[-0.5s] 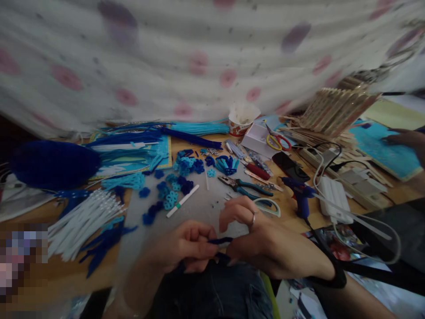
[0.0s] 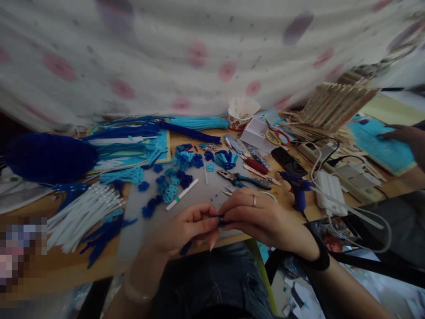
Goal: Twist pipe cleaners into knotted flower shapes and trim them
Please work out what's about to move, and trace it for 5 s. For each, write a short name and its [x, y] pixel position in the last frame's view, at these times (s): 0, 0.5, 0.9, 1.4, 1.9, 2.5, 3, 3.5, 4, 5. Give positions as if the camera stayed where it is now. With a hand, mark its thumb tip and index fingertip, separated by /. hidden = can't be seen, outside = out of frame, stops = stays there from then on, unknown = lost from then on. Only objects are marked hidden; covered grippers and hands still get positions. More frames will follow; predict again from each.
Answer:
dark blue pipe cleaner: [218, 221] [218, 224] [218, 217] [220, 209] [215, 196] [210, 209] [210, 201] [207, 202] [216, 192] [195, 195]
left hand: [225, 218]/[216, 226] [225, 219]/[215, 221] [224, 212]/[214, 218] [214, 213]/[220, 217] [215, 197]/[213, 204] [213, 207]/[218, 213] [213, 202]/[208, 208] [208, 203]/[212, 206] [217, 201]/[218, 200] [198, 192]/[202, 205]
right hand: [227, 225]/[221, 225] [230, 224]/[220, 224] [230, 217]/[221, 218] [216, 204]/[223, 205] [217, 186]/[218, 186] [211, 197]/[220, 209] [213, 202]/[212, 201] [208, 190]/[216, 202] [212, 197]/[216, 197] [196, 206]/[198, 194]

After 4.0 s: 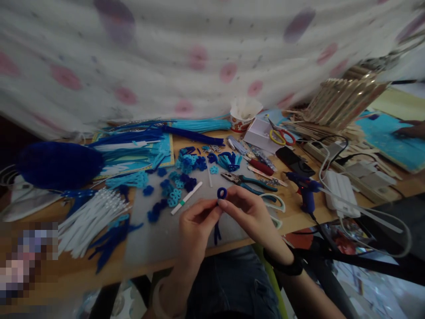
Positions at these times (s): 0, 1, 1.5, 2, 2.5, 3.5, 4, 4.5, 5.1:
dark blue pipe cleaner: [221, 197] [199, 200] [201, 209] [203, 215] [201, 219] [197, 212] [204, 220] [204, 215] [204, 214]
left hand: [222, 206]/[223, 205] [202, 197]/[207, 210] [205, 201]/[207, 208] [209, 210]/[206, 217] [207, 212]/[200, 220] [194, 204]/[196, 214] [201, 212]/[203, 221] [206, 209]/[207, 217] [207, 208]/[208, 217]
right hand: [217, 202]/[221, 202] [201, 212]/[202, 199] [201, 216]/[207, 204] [202, 233]/[209, 229] [203, 230]/[207, 228] [207, 215]/[203, 211] [208, 205]/[206, 216] [209, 198]/[212, 207] [208, 199]/[213, 209]

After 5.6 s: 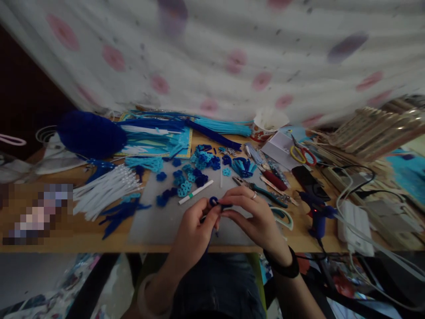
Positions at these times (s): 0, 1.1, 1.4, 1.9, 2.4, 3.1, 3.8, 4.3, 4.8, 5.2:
dark blue pipe cleaner: [216, 204] [218, 204] [221, 206] [219, 208] [219, 209] [223, 212] [221, 208] [221, 209] [222, 211] [221, 205]
left hand: [220, 203]/[219, 219] [219, 204]/[220, 220] [220, 204]/[222, 222] [223, 211]/[224, 230] [219, 212]/[225, 218] [214, 211]/[222, 218] [220, 205]/[222, 210] [220, 206]/[217, 219] [215, 210]/[217, 220] [223, 206]/[220, 210]
right hand: [223, 212]/[219, 202] [228, 207]/[224, 210] [229, 210]/[224, 202] [236, 213]/[223, 212] [237, 213]/[224, 211] [220, 208]/[231, 215] [226, 198]/[220, 211] [228, 212]/[223, 207] [223, 209]/[228, 219] [223, 195]/[230, 210]

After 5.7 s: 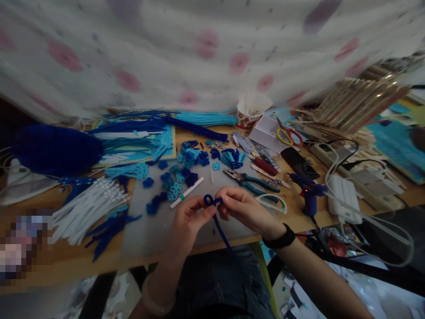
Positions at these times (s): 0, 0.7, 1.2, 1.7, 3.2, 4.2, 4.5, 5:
dark blue pipe cleaner: [212, 203] [212, 200] [211, 194] [206, 195] [217, 199] [218, 205] [216, 204] [215, 203]
left hand: [216, 205]/[214, 204] [214, 202]/[214, 203] [209, 196]/[210, 193] [211, 197]/[210, 199] [222, 202]/[219, 206] [221, 208]/[219, 208] [221, 206]/[216, 208] [220, 203]/[214, 206]
right hand: [222, 197]/[217, 204] [215, 189]/[221, 198] [211, 206]/[214, 198] [212, 204]/[212, 208] [220, 198]/[227, 202] [231, 210]/[225, 211] [234, 219]/[221, 214] [233, 218]/[219, 216]

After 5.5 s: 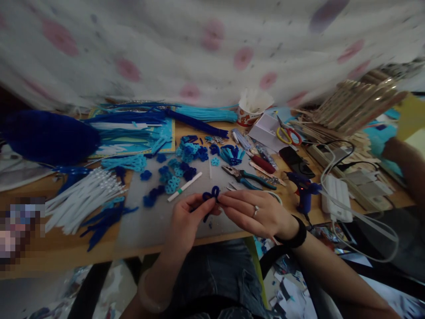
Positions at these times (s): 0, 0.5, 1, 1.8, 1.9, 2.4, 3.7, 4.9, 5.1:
dark blue pipe cleaner: [212, 196] [215, 199] [212, 205] [208, 193] [208, 193] [215, 191] [224, 189] [215, 190] [217, 195]
left hand: [217, 198]/[213, 198] [220, 201]/[213, 202] [215, 205]/[217, 206] [211, 194]/[210, 197] [211, 196]/[209, 196] [215, 193]/[214, 193] [225, 193]/[223, 199] [221, 193]/[216, 196] [218, 192]/[214, 197]
right hand: [232, 215]/[220, 215] [231, 223]/[232, 226] [218, 203]/[240, 198] [212, 198]/[213, 202] [214, 196]/[215, 203] [220, 184]/[223, 193] [234, 185]/[228, 197] [220, 193]/[225, 202] [224, 189]/[226, 204]

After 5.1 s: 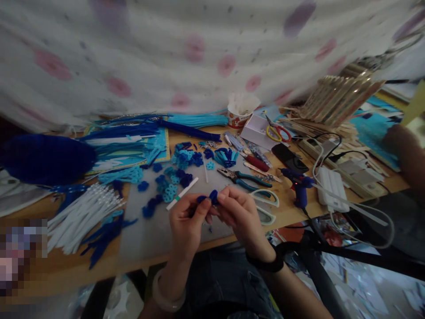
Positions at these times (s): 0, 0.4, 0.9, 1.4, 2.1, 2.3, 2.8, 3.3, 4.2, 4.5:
dark blue pipe cleaner: [210, 198] [209, 192] [212, 195] [209, 196] [218, 189] [218, 187] [215, 187] [218, 188] [220, 182] [215, 184]
left hand: [210, 195]/[208, 201] [212, 188]/[208, 198] [213, 196]/[211, 199] [211, 196]/[210, 197] [220, 187]/[218, 193] [216, 187]/[217, 192] [215, 189]/[215, 191] [219, 191]/[218, 189] [218, 186]/[217, 185] [214, 188]/[213, 189]
right hand: [216, 192]/[220, 207] [222, 196]/[215, 195] [217, 192]/[219, 199] [210, 191]/[214, 202] [223, 191]/[223, 198] [225, 188]/[221, 198] [221, 179]/[222, 194] [221, 179]/[224, 190] [219, 186]/[213, 191] [216, 190]/[218, 199]

